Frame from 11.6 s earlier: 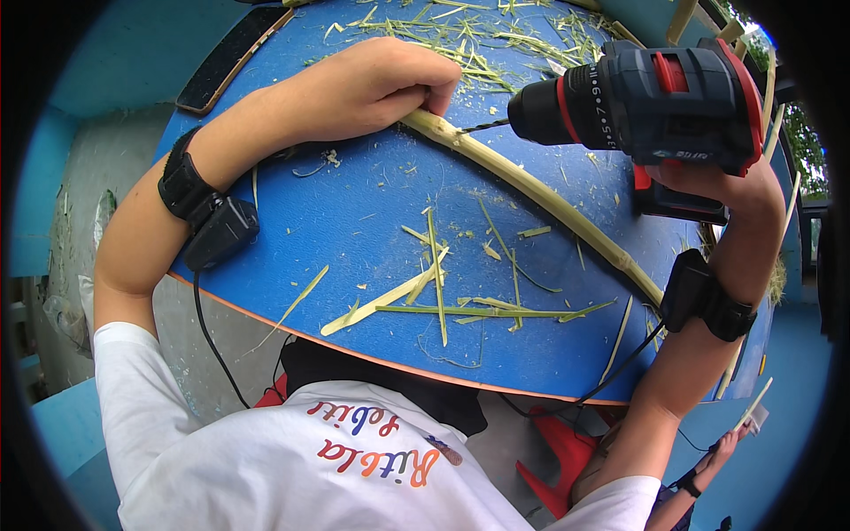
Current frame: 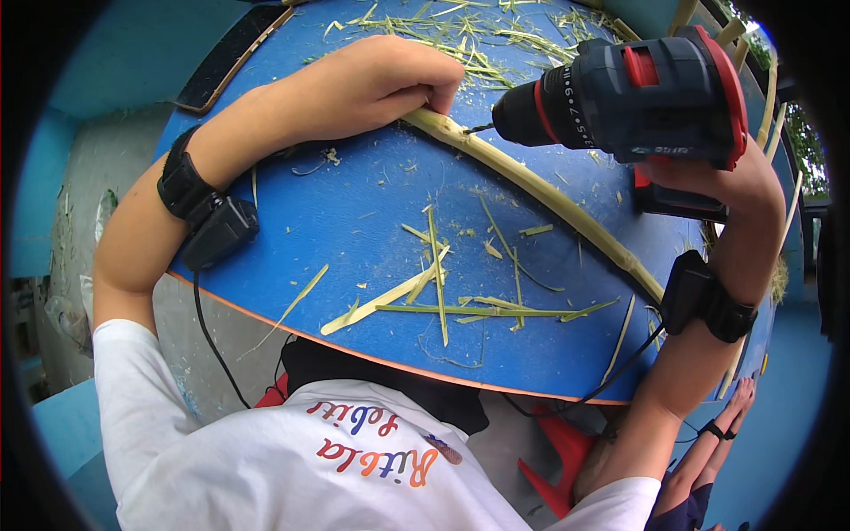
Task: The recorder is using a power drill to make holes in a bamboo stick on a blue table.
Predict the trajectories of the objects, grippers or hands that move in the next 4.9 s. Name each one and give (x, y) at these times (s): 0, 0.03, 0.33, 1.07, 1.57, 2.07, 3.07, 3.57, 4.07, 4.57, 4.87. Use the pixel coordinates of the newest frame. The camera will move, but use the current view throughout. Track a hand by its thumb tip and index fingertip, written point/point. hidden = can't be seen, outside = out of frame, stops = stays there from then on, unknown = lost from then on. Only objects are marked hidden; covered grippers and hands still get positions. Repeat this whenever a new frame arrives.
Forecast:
red and dark gray cordless drill: (634, 108) (632, 109) (616, 114) (640, 128) (674, 126) (654, 137) (677, 157) (663, 162) (672, 177) (673, 174) (678, 165)
pale green bamboo stick: (537, 187) (537, 188) (532, 192) (548, 197) (559, 168) (552, 143) (541, 131) (529, 128) (532, 143) stops
left hand: (425, 99)/(430, 99) (425, 100)/(430, 101) (430, 109)/(435, 107) (454, 150)/(446, 127) (446, 119)/(450, 114) (450, 114)/(441, 105) (443, 105)/(444, 92) (450, 113)/(451, 100) (455, 127)/(456, 112) (461, 125)/(459, 109) (463, 126)/(460, 112)
right hand: (649, 179)/(630, 104) (648, 179)/(631, 105) (643, 180)/(625, 102) (658, 189)/(639, 108) (679, 187)/(672, 119) (647, 195)/(658, 126) (657, 213)/(671, 159) (643, 226)/(661, 159) (647, 239)/(671, 169) (649, 237)/(670, 173) (658, 234)/(666, 174)

